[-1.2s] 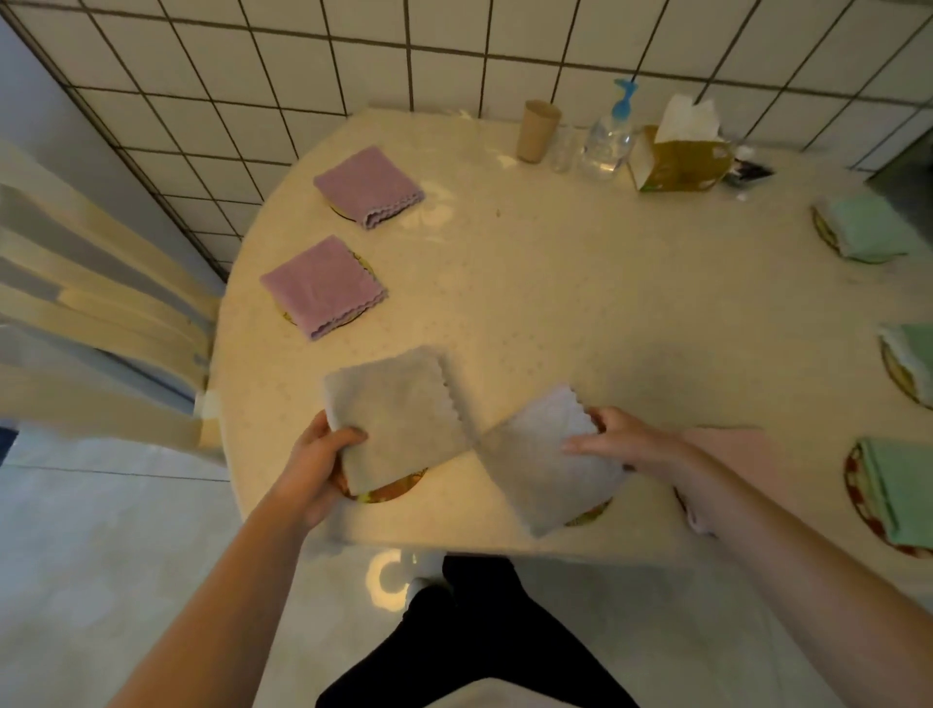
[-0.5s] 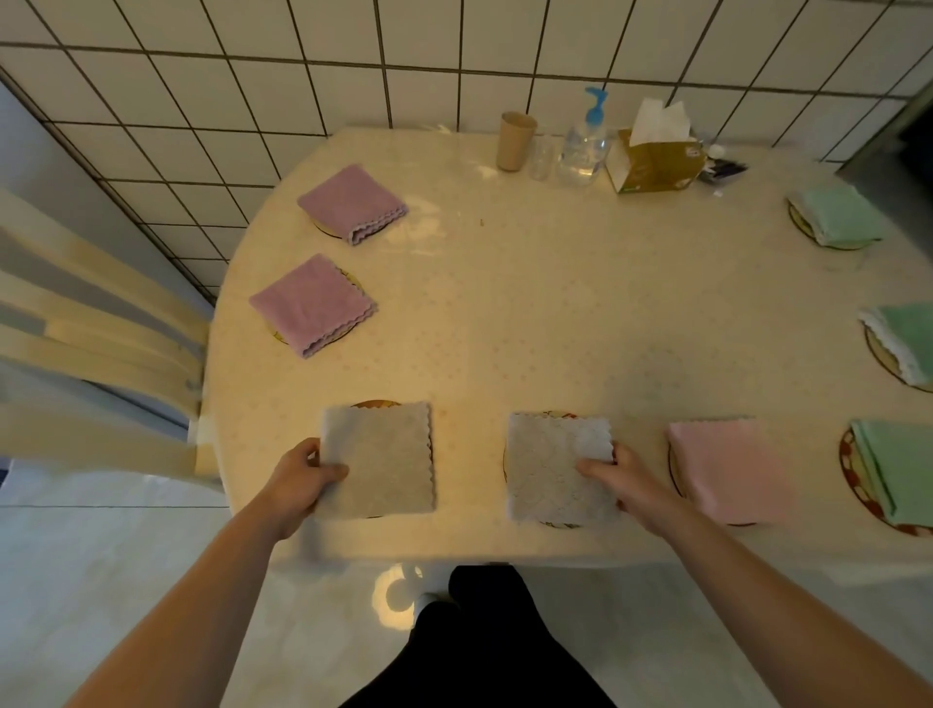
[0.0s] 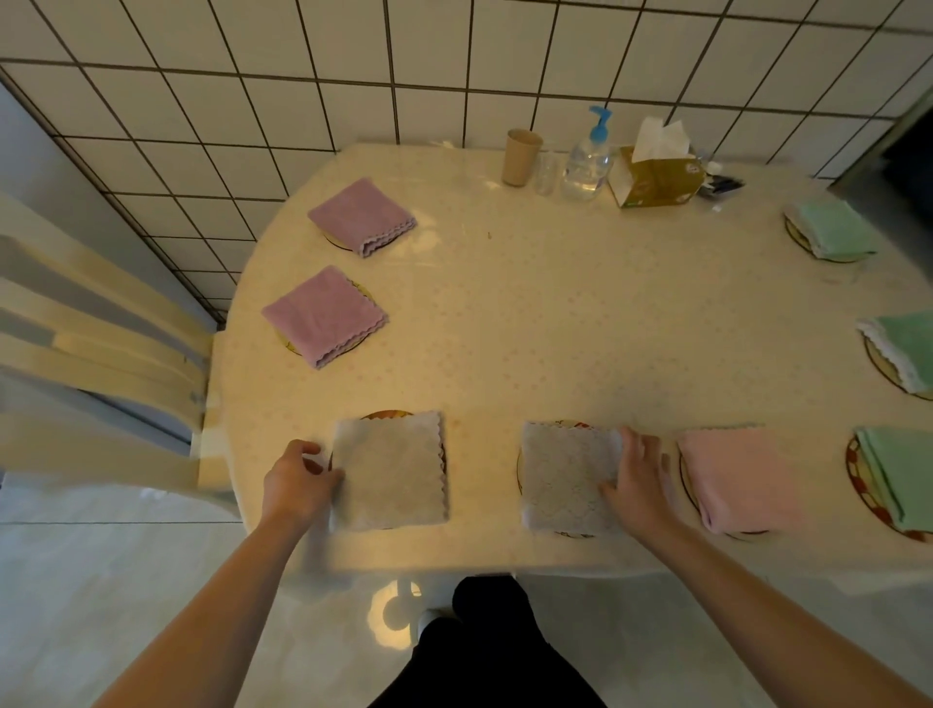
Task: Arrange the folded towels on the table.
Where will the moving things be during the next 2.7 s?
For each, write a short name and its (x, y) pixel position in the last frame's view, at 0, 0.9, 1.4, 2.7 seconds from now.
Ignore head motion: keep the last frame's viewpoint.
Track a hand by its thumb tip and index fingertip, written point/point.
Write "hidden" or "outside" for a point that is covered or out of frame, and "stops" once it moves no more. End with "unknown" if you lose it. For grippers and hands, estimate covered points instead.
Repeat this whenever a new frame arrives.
folded gray towel with plate: (388, 470) (405, 495) stops
left hand: (340, 467)/(319, 451) (302, 320)/(282, 338) (300, 314)/(294, 314) (321, 304)/(318, 292)
right hand: (612, 483)/(624, 433) (423, 254)/(421, 242) (384, 198)/(388, 202) (375, 213)/(381, 213)

